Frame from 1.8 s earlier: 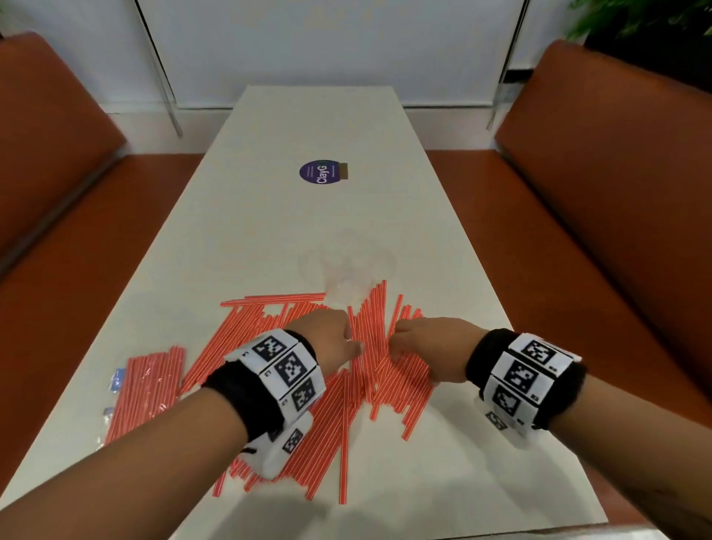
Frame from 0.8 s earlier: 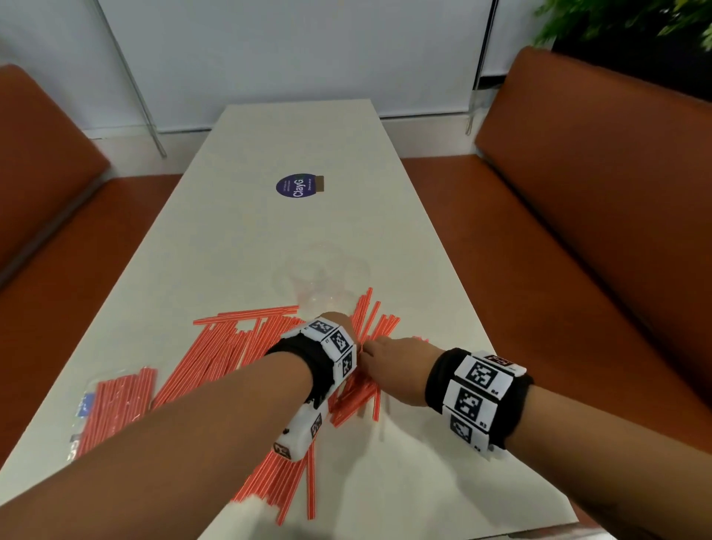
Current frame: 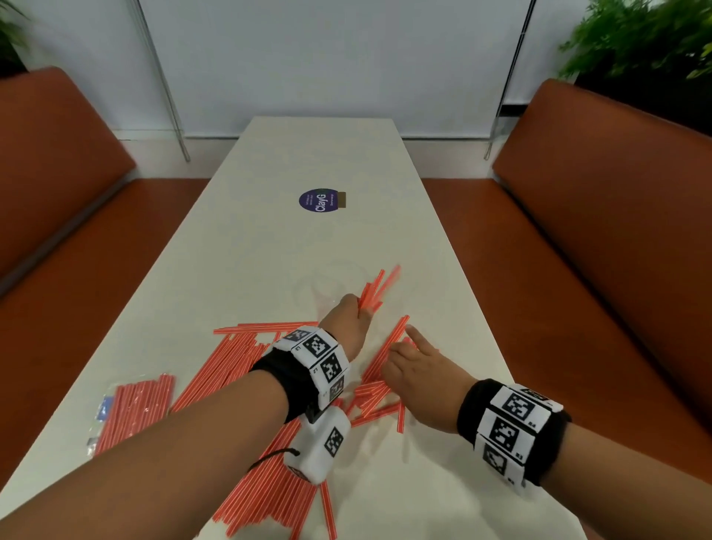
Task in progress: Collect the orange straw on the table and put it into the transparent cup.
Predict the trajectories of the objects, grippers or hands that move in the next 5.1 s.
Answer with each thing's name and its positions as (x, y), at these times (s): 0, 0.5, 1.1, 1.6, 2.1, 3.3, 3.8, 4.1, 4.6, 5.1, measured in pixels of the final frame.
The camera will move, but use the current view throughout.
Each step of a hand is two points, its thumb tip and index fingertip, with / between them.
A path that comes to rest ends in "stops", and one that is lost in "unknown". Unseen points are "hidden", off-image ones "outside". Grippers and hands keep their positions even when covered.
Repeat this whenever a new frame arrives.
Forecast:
bunch of orange straws: (365, 305) (277, 259) (268, 270) (288, 199) (346, 257) hidden hidden hidden hidden hidden
bunch of orange straws: (384, 370) (389, 241) (336, 282) (341, 293) hidden hidden hidden hidden hidden hidden
bunch of orange straws: hidden hidden hidden hidden hidden hidden hidden hidden (298, 444) (295, 424)
bunch of orange straws: hidden hidden hidden hidden hidden (379, 370) (382, 381) (385, 377) (383, 367) (379, 342)
left hand: (372, 306)/(363, 316) (292, 254)/(294, 281) (278, 270)/(286, 298) (300, 200)/(316, 211) (344, 261)/(334, 260) (352, 363)/(341, 342) (320, 369)/(317, 374) (325, 406)/(290, 416) (317, 423)/(306, 427) (299, 390)/(299, 383)
right hand: (412, 391)/(397, 376) (378, 244)/(373, 248) (331, 249)/(331, 240) (366, 277)/(371, 260) (370, 277)/(369, 270) (403, 404)/(361, 350) (387, 371)/(378, 360) (390, 369)/(376, 358) (404, 364)/(384, 353) (388, 352)/(385, 341)

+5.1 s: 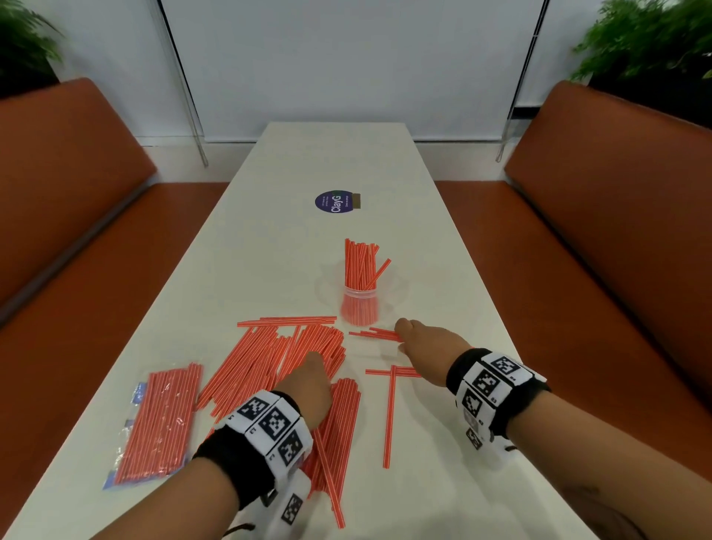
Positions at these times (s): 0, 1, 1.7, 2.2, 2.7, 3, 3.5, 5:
bunch of orange straws: (316, 412) (302, 347) (286, 329) (311, 350) (300, 368) (303, 370) (324, 390) (277, 362)
bunch of orange straws: (395, 335) (349, 302) hidden hidden hidden hidden hidden hidden
pair of orange straws: (392, 395) (392, 395) (392, 395) (392, 395) (392, 395) (404, 402) (383, 368) (355, 357)
left hand: (320, 379)/(319, 373) (294, 286)/(311, 294) (246, 274)/(264, 292) (302, 286)/(311, 306) (279, 293)/(297, 325) (293, 304)/(303, 328) (325, 320)/(332, 350) (267, 291)/(283, 322)
right hand: (404, 345)/(402, 335) (354, 320)/(340, 318) (342, 344)/(347, 325) (327, 321)/(330, 298) (366, 347)/(394, 332) (394, 389)/(406, 372) (380, 350)/(379, 362) (372, 368)/(382, 386)

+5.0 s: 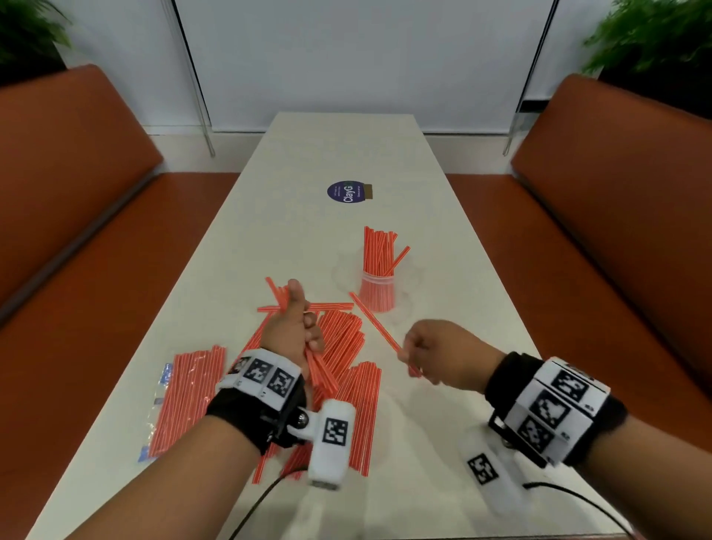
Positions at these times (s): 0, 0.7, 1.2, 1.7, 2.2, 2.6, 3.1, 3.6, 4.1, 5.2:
bunch of orange straws: (305, 343) (359, 292) (399, 285) (392, 255) (386, 227) hidden hidden hidden hidden hidden
bunch of orange straws: hidden hidden hidden hidden hidden hidden hidden hidden (333, 350) (338, 335)
bunch of orange straws: hidden hidden hidden hidden hidden hidden hidden hidden (345, 385) (357, 374)
left hand: (295, 274)/(310, 305) (362, 248)/(374, 261) (411, 269)/(419, 247) (429, 282)/(433, 272) (342, 271)/(348, 256) (359, 275)/(353, 243) (372, 292)/(362, 219) (333, 369)/(321, 347) (324, 354)/(322, 345) (335, 335)/(338, 335)
right hand: (397, 350)/(407, 367) (352, 331)/(355, 313) (386, 313)/(379, 301) (431, 306)/(405, 320) (368, 218)/(367, 221) (394, 203)/(387, 189) (379, 252)/(381, 220) (368, 404)/(337, 395) (360, 386)/(345, 378) (374, 360)/(370, 371)

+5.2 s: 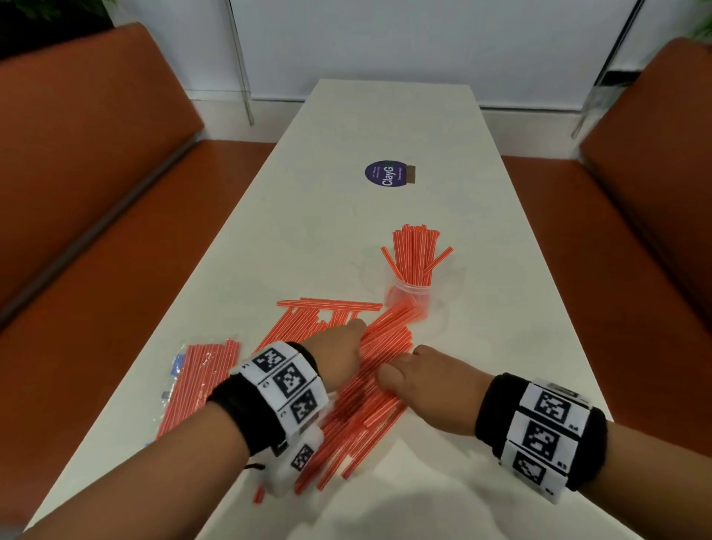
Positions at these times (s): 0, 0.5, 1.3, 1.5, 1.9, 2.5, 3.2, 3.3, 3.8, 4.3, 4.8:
transparent plastic cup: (409, 295) (409, 295) (409, 295) (409, 295) (409, 295) (409, 295) (411, 285) (411, 275) (405, 258) stops
bunch of orange straws: (362, 345) (366, 243) (400, 190) (434, 211) (424, 246) hidden hidden hidden hidden hidden hidden
bunch of orange straws: (378, 395) (450, 277) hidden hidden hidden hidden hidden hidden hidden hidden hidden
bunch of orange straws: hidden hidden hidden hidden hidden hidden hidden hidden (371, 366) (355, 392) (367, 373)
left hand: (357, 346)/(362, 344) (378, 249)/(365, 277) (410, 195)/(419, 211) (435, 214)/(429, 221) (438, 255)/(423, 242) (426, 260)/(421, 211) (410, 277)/(398, 214) (409, 267)/(393, 209) (372, 264)/(362, 228) (336, 366)/(313, 319) (327, 343)/(325, 326)
right hand: (400, 384)/(394, 393) (418, 273)/(441, 304) (444, 197)/(436, 206) (463, 203)/(455, 208) (443, 223)/(435, 217) (439, 236)/(434, 205) (421, 292)/(423, 291) (421, 275)/(423, 279) (407, 277)/(402, 255) (368, 403)/(350, 356) (383, 349)/(369, 342)

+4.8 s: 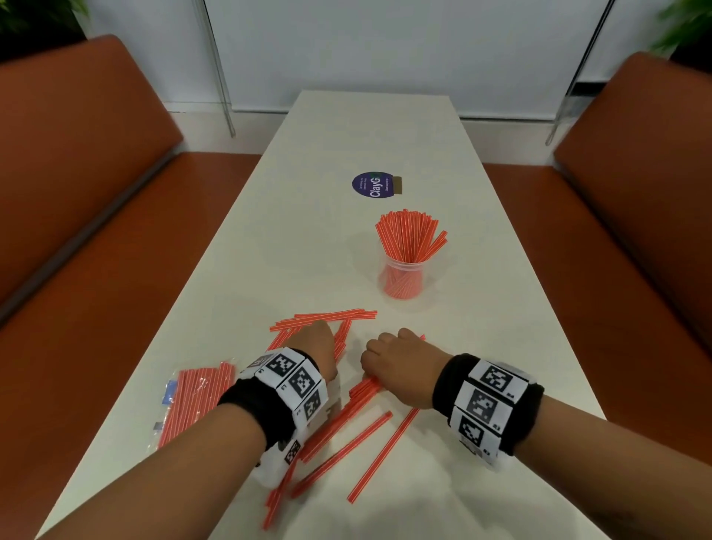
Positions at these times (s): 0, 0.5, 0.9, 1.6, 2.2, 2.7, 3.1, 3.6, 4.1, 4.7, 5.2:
bunch of orange straws: (311, 367) (322, 337) (301, 298) (340, 263) (342, 258) (339, 252) (343, 249) (347, 281) (337, 276) (322, 276) (336, 271)
bunch of orange straws: (367, 390) (384, 360) (400, 349) (398, 303) (389, 300) (384, 321) (396, 308) (442, 231) (436, 206) hidden hidden
left hand: (325, 361)/(321, 343) (321, 332)/(325, 329) (304, 282)/(313, 285) (364, 235)/(362, 240) (365, 242)/(365, 252) (363, 237)/(355, 249) (361, 235)/(374, 234) (369, 293)/(377, 283) (353, 276)/(368, 277) (309, 216)/(323, 247) (311, 216)/(333, 234)
right hand: (382, 365)/(367, 357) (401, 345)/(381, 345) (421, 338)/(397, 334) (385, 319)/(386, 316) (368, 318)/(385, 327) (353, 340)/(371, 339) (366, 303)/(388, 321) (427, 191)/(426, 240) (417, 169)/(414, 196) (407, 202)/(430, 173) (358, 345)/(346, 299)

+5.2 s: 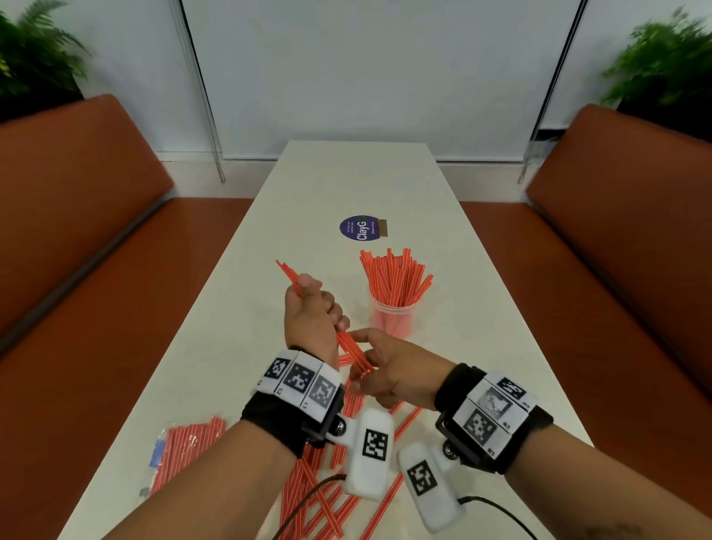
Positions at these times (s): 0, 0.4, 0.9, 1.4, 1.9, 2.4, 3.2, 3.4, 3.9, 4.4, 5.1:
bunch of orange straws: (328, 321) (342, 314) (355, 329) (388, 277) (387, 280) hidden hidden hidden hidden hidden hidden
bunch of orange straws: hidden hidden hidden hidden hidden hidden hidden hidden (269, 429) (298, 413) (292, 365)
left hand: (303, 269)/(325, 285) (340, 288)/(351, 295) (338, 276)/(357, 275) (354, 268)/(356, 261) (363, 274)/(369, 247) (399, 293)/(388, 248) (369, 309)/(347, 264) (315, 388)/(296, 337) (279, 482)/(275, 451) (311, 408)/(298, 409) (297, 378)/(297, 377)
right hand: (352, 394)/(338, 346) (344, 357)/(357, 374) (342, 355)/(359, 364) (413, 267)/(408, 277) (395, 284)/(397, 284) (400, 280)/(405, 253) (394, 298)/(387, 256) (353, 430)/(321, 388) (341, 518)/(296, 478) (390, 435)/(360, 392) (381, 440)/(366, 406)

